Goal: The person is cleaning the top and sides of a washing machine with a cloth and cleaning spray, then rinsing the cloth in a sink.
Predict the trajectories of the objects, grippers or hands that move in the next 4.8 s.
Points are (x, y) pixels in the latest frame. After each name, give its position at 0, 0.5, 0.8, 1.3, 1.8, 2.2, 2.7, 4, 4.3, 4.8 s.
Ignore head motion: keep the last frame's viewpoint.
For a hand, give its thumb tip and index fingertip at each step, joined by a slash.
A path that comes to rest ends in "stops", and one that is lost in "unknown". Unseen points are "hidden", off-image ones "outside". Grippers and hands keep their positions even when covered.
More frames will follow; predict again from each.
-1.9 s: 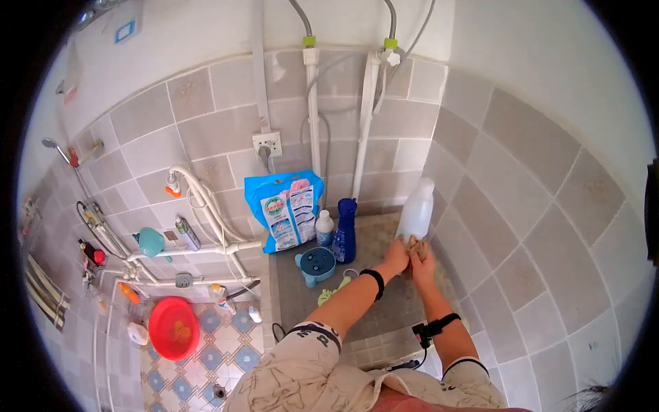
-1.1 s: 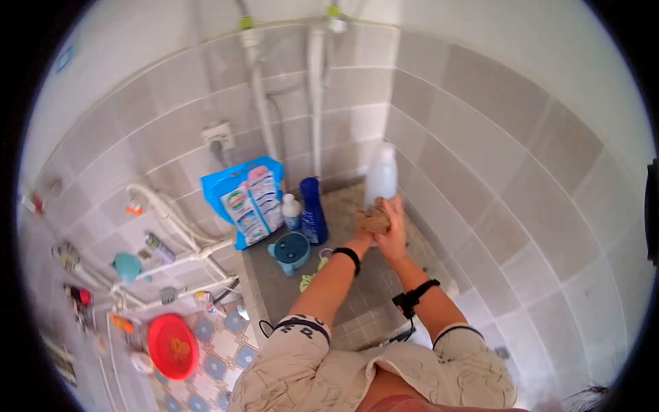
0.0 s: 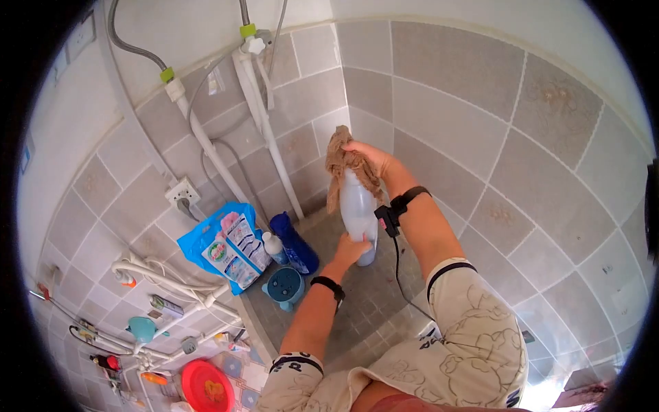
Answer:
large white plastic jug: (357, 209) (359, 213) (355, 221) (353, 208) (359, 205) (363, 202) (364, 206) (358, 154) stops
brown cloth: (345, 161) (384, 189) (352, 214) (342, 199) (360, 219) (364, 211) (369, 243) (373, 195) (358, 265) (325, 220)
left hand: (367, 240)/(363, 235) (367, 235)/(362, 236) (378, 229)/(365, 211) (379, 235)/(369, 220) (376, 233)/(363, 219) (387, 242)/(377, 223) (366, 276)/(365, 257) (292, 380)/(290, 374) (292, 375)/(274, 369) (309, 376)/(276, 362)
right hand: (343, 143)/(334, 156) (377, 169)/(363, 176) (348, 228)/(344, 198) (341, 217)/(339, 191) (351, 244)/(342, 226) (356, 219)/(372, 185) (365, 239)/(379, 219) (376, 203)/(374, 194) (370, 289)/(361, 263) (325, 221)/(334, 207)

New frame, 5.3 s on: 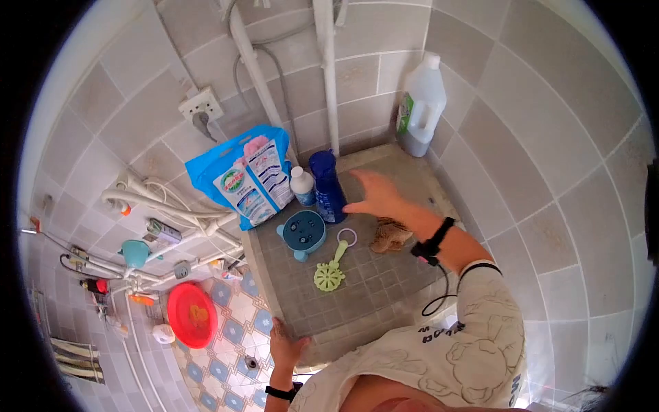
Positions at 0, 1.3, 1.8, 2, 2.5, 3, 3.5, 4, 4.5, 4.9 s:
brown cloth: (390, 233) (390, 233) (390, 233) (390, 233) (390, 233) (390, 233) (392, 242) (444, 238) (316, 319) (276, 308)
small white bottle with blue label: (303, 186) (303, 186) (338, 165) (389, 147) (400, 148) stops
blue bear-shaped soap box: (303, 233) (303, 233) (303, 233) (303, 233) (303, 233) (333, 180) (372, 171) stops
green flower-shaped brush with ring: (333, 265) (333, 265) (333, 265) (333, 265) (333, 265) (333, 265) (333, 265) (312, 271) (241, 313) (238, 324)
left hand: (308, 340)/(273, 317) (307, 339)/(272, 315) (307, 339)/(271, 316) (308, 339)/(271, 314) (305, 339)/(270, 315) (306, 338)/(270, 315) (308, 311)/(288, 288) (317, 291)/(310, 269) (257, 324)/(236, 307) (251, 335)/(234, 319)
right hand: (342, 207)/(351, 174) (353, 186)/(358, 164) (330, 168)/(344, 148) (379, 149)/(397, 133) (323, 239)/(304, 205) (337, 197)/(340, 156) (381, 237)/(391, 207) (437, 225)/(449, 207) (312, 305)/(307, 292) (282, 300)/(277, 287)

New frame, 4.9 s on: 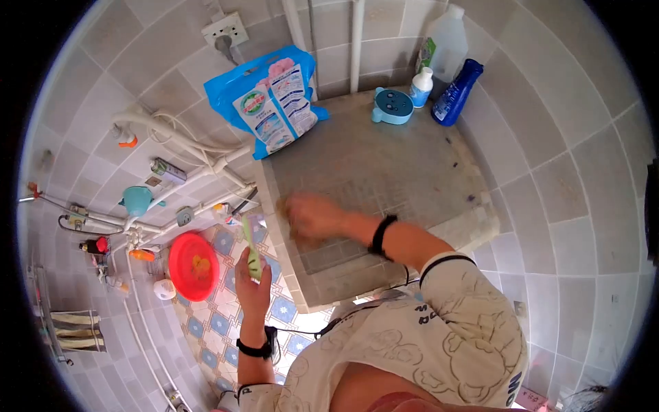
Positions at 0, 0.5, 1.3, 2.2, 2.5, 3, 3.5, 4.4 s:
brown cloth: (303, 220) (470, 162) (462, 268) outside outside outside outside outside
green flower-shaped brush with ring: (252, 250) (307, 198) (320, 169) (317, 372) hidden hidden hidden hidden
left hand: (265, 265)/(246, 248) (309, 218)/(298, 195) (321, 190)/(310, 164) outside outside outside outside outside
right hand: (299, 227)/(294, 214) (458, 158)/(462, 149) (426, 235)/(433, 223) outside outside outside outside outside

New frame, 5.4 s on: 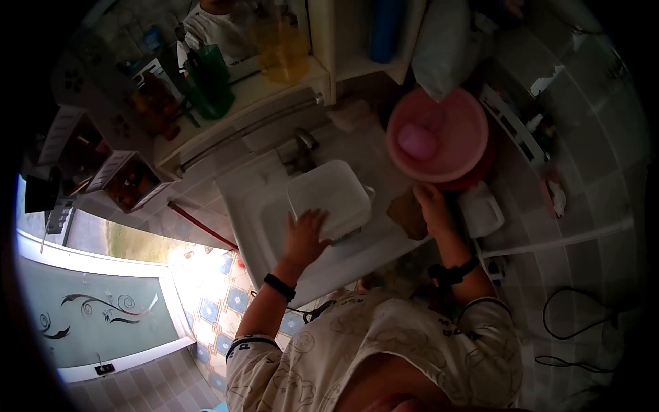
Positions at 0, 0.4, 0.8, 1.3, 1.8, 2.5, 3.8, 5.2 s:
brown cloth: (409, 214) (401, 197) (332, 187) (338, 199) (338, 198) (327, 201) (326, 228) (323, 197)
left hand: (330, 241)/(326, 213) (303, 201)/(294, 180) (275, 168)/(278, 152) (315, 174)/(317, 178) (325, 177)/(331, 181) (312, 169)/(317, 175) (331, 208)/(325, 209) (319, 173)/(322, 167)
right hand: (416, 182)/(414, 183) (410, 164)/(408, 165) (350, 158)/(346, 155) (339, 161)/(340, 161) (336, 173)/(333, 165) (335, 190)/(336, 183) (360, 201)/(366, 199) (326, 187)/(326, 188)

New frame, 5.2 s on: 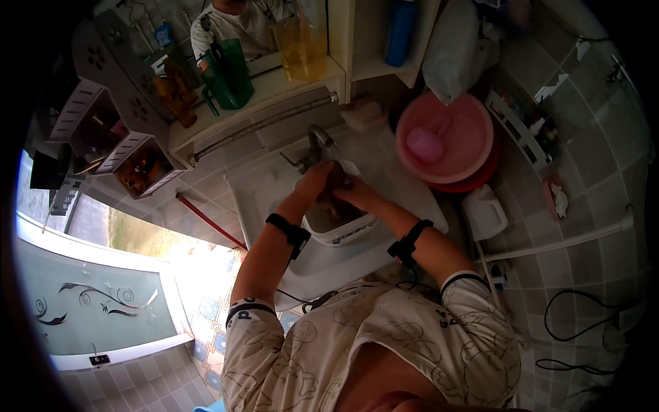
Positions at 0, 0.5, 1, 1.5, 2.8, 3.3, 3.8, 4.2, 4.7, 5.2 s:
brown cloth: (334, 193) (338, 191) (337, 207) (317, 183) (334, 176) (345, 185) (330, 185) (337, 178) (336, 177) (331, 185)
left hand: (331, 169)/(334, 164) (320, 164)/(328, 167) (326, 166)/(342, 170) (311, 182)/(322, 170) (342, 179)/(336, 174) (339, 174)/(339, 169) (309, 166)/(334, 163) (306, 154)/(329, 158) (321, 148)/(337, 153) (340, 167)/(336, 162)
right hand: (338, 182)/(337, 184) (355, 163)/(352, 164) (330, 172)/(337, 174) (318, 174)/(325, 181) (324, 179)/(335, 167) (339, 167)/(349, 165) (334, 170)/(331, 169) (352, 161)/(347, 165) (352, 160)/(333, 171) (323, 201)/(323, 191)

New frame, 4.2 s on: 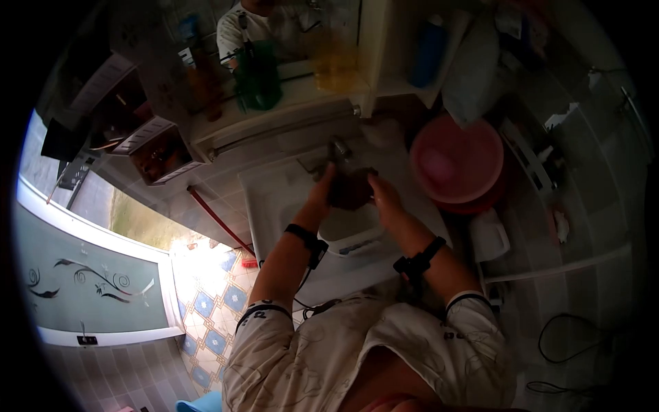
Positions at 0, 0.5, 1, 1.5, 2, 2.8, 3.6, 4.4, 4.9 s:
brown cloth: (351, 188) (352, 188) (344, 195) (353, 197) (350, 209) (346, 194) (347, 194) (348, 193) (355, 185)
left hand: (324, 162)/(345, 168) (341, 157)/(355, 165) (355, 179)/(352, 173) (352, 180)/(346, 175) (349, 185)/(346, 183) (347, 160)/(345, 167) (293, 145)/(292, 151) (333, 160)/(331, 159) (353, 159)/(355, 142)
right hand: (368, 173)/(362, 177) (369, 173)/(348, 181) (336, 209)/(337, 200) (350, 203)/(356, 196) (353, 199)/(354, 193) (351, 205)/(356, 197) (382, 180)/(374, 180) (400, 156)/(385, 161) (352, 194)/(350, 185)

